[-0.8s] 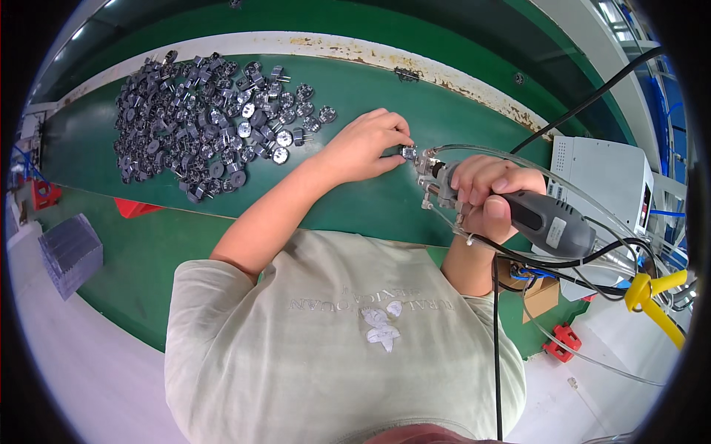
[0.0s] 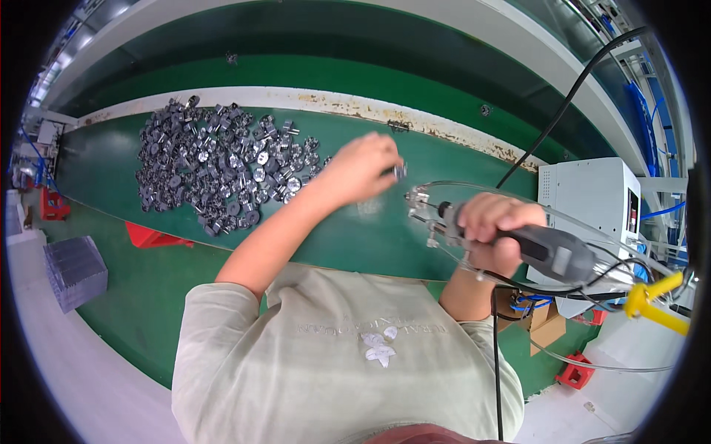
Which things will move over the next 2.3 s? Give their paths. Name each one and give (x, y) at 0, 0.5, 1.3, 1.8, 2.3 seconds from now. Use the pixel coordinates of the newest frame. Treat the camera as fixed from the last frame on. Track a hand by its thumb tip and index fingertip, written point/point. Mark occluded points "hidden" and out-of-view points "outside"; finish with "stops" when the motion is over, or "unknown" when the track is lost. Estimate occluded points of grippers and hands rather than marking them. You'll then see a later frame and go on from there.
gray electric screwdriver: (531, 245) (520, 237) (508, 228) (501, 221) (502, 223)
small black plug insert: (400, 171) (373, 68) stops
small black plug insert: (484, 110) (484, 110) (389, 181) (389, 190) (389, 190)
left hand: (394, 171)/(398, 158) (448, 97)/(466, 82) (391, 203)/(393, 181) (389, 208)/(395, 190) (389, 207)/(395, 189)
right hand: (486, 245)/(499, 216) (479, 230)/(497, 213) (465, 219)/(484, 204) (450, 213)/(470, 200) (449, 216)/(470, 200)

